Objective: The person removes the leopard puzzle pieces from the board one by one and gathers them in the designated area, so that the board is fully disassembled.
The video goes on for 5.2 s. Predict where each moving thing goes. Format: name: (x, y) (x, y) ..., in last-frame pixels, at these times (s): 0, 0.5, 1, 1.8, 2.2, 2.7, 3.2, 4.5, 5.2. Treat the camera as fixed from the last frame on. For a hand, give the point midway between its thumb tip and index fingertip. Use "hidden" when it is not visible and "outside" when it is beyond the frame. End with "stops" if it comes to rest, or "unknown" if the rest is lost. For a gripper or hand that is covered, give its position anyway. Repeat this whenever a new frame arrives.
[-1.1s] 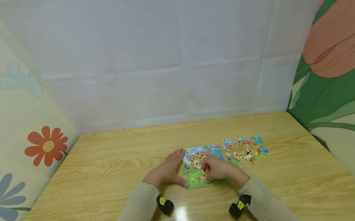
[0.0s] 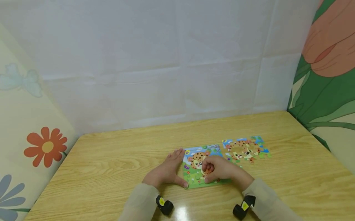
leopard body puzzle piece: (207, 176) (208, 174) (211, 170) (228, 167) (238, 166) (252, 167) (256, 170) (256, 170) (259, 168)
right hand: (192, 174) (192, 174) (196, 162) (213, 159) (223, 158) (236, 160) (239, 163) (234, 157) (210, 166)

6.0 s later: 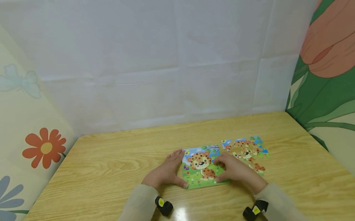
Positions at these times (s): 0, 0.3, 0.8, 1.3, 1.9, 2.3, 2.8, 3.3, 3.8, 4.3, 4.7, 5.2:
green corner puzzle piece: (221, 175) (222, 175) (221, 175) (221, 175) (221, 173) (220, 169) (231, 166) (252, 164) (270, 167) stops
right hand: (202, 171) (204, 172) (204, 172) (205, 172) (205, 166) (207, 159) (217, 154) (234, 152) (250, 156) (254, 157) stops

